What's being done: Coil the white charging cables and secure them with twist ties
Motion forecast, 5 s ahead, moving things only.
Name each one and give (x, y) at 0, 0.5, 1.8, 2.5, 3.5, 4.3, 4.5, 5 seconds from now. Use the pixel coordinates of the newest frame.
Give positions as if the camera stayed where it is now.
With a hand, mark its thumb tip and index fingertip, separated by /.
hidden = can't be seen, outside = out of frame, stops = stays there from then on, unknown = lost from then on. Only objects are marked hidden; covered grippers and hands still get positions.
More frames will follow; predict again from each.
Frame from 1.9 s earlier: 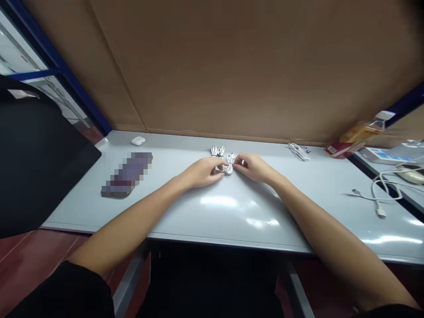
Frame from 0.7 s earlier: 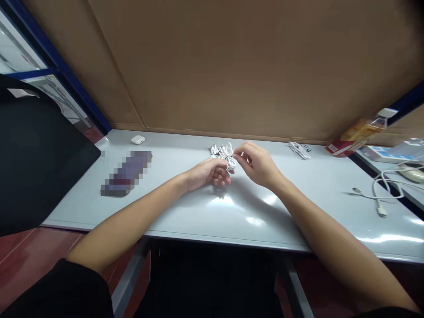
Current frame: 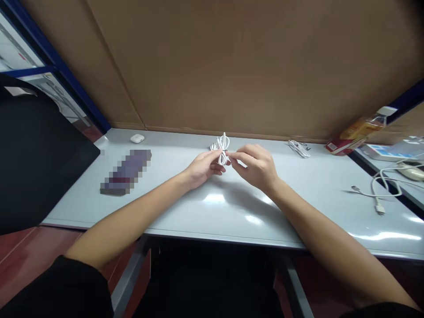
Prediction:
coiled white charging cable: (223, 149) (226, 150) (218, 148) (232, 170) (283, 182) hidden hidden hidden
coiled white charging cable: (220, 150) (220, 150) (220, 150) (220, 150) (222, 155) (233, 166) (230, 161) (229, 155)
black twist tie: (225, 152) (227, 152) (227, 158) (253, 154) (254, 153) hidden hidden hidden
black twist tie: (220, 152) (220, 152) (220, 152) (220, 152) (222, 155) (233, 163) (230, 159) (230, 159)
left hand: (224, 148)/(229, 158) (226, 151)/(229, 159) (218, 141)/(226, 152) (233, 173)/(234, 164) (221, 169)/(225, 165) (231, 171)/(231, 169) (230, 157)/(232, 166) (232, 161)/(231, 159)
right hand: (233, 156)/(230, 161) (230, 154)/(230, 157) (230, 158)/(231, 162) (260, 154)/(261, 153) (277, 181)/(267, 174) (240, 166)/(245, 171) (236, 161)/(236, 167) (232, 161)/(237, 168)

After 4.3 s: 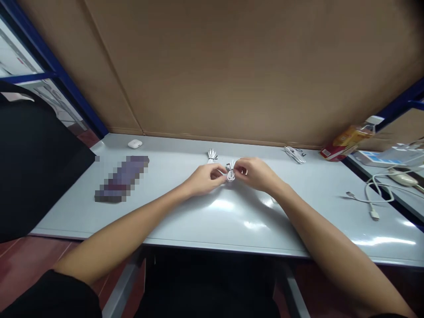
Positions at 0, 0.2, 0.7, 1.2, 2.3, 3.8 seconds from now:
coiled white charging cable: (230, 172) (227, 167) (226, 162) (226, 162) (226, 162) (214, 164)
left hand: (228, 178)/(228, 176) (227, 164)/(230, 172) (229, 168)/(228, 166) (228, 169)/(227, 167) (228, 168)/(230, 165) (219, 155)/(227, 162)
right hand: (237, 172)/(242, 177) (233, 168)/(233, 174) (230, 168)/(234, 175) (232, 166)/(236, 174) (227, 167)/(229, 172) (240, 163)/(243, 169)

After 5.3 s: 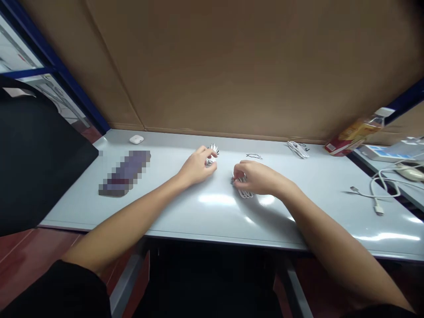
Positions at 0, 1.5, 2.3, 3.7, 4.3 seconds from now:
coiled white charging cable: (244, 185) (269, 190) stops
coiled white charging cable: (212, 155) (225, 156) (228, 162) (222, 176) (233, 184)
black twist tie: hidden (225, 162) (232, 163) (254, 161) (254, 161)
left hand: (216, 165)/(218, 160) (228, 167)/(225, 162) (231, 169)/(235, 163) (228, 180)/(228, 163) (234, 187)/(237, 181)
right hand: (238, 184)/(239, 183) (229, 161)/(230, 168) (232, 160)/(235, 169) (258, 157)/(259, 161) (257, 156)/(262, 161)

